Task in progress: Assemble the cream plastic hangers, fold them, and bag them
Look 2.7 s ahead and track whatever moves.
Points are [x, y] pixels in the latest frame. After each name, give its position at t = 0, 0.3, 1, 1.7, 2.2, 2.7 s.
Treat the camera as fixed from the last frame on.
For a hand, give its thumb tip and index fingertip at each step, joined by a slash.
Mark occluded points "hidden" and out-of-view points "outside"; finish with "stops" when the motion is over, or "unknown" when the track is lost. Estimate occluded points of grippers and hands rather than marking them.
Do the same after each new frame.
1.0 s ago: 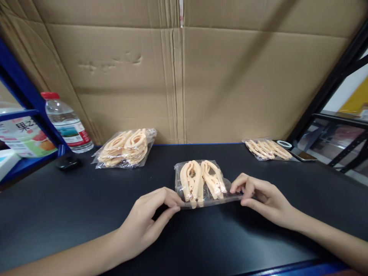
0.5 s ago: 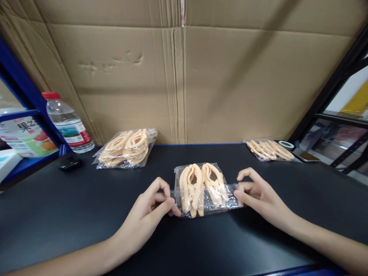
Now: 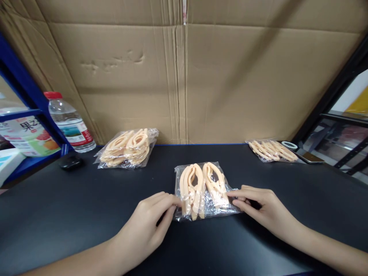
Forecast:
clear bag of folded cream hangers: [204, 191] [206, 192] outside [115, 127] [127, 140] [104, 141]
left hand: [175, 206]/[185, 208] [173, 219]/[185, 220] outside [99, 103]/[100, 106] [120, 132]/[116, 131] [149, 137]/[152, 135]
right hand: [234, 201]/[225, 196] [238, 206]/[231, 209] outside [147, 110]/[147, 104] [150, 125]/[153, 125] [193, 137]/[192, 140]

